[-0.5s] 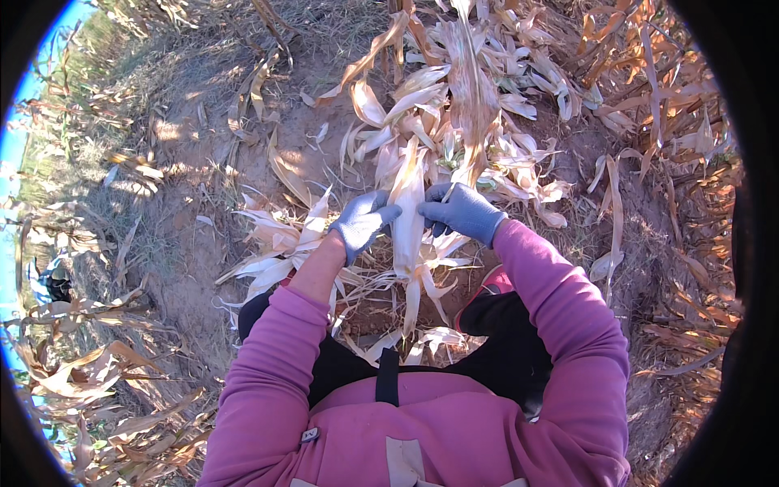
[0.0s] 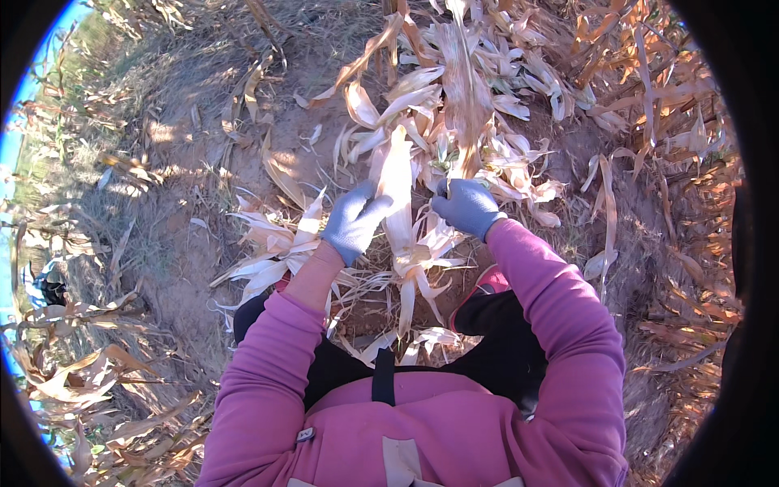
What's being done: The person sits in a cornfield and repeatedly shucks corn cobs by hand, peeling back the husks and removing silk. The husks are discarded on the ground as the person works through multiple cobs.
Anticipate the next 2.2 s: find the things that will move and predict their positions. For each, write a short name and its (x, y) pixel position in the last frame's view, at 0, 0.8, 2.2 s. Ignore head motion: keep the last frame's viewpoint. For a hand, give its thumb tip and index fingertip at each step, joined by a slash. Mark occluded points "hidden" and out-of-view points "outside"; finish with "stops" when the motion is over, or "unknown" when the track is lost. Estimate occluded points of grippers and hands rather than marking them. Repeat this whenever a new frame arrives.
pale corn ear in husk: (396, 186) (363, 182) (354, 181)
left hand: (386, 201)/(383, 201) (355, 181)/(359, 184) (340, 180)/(348, 176)
right hand: (436, 202)/(445, 202) (442, 178)/(432, 180) (403, 246)/(409, 237)

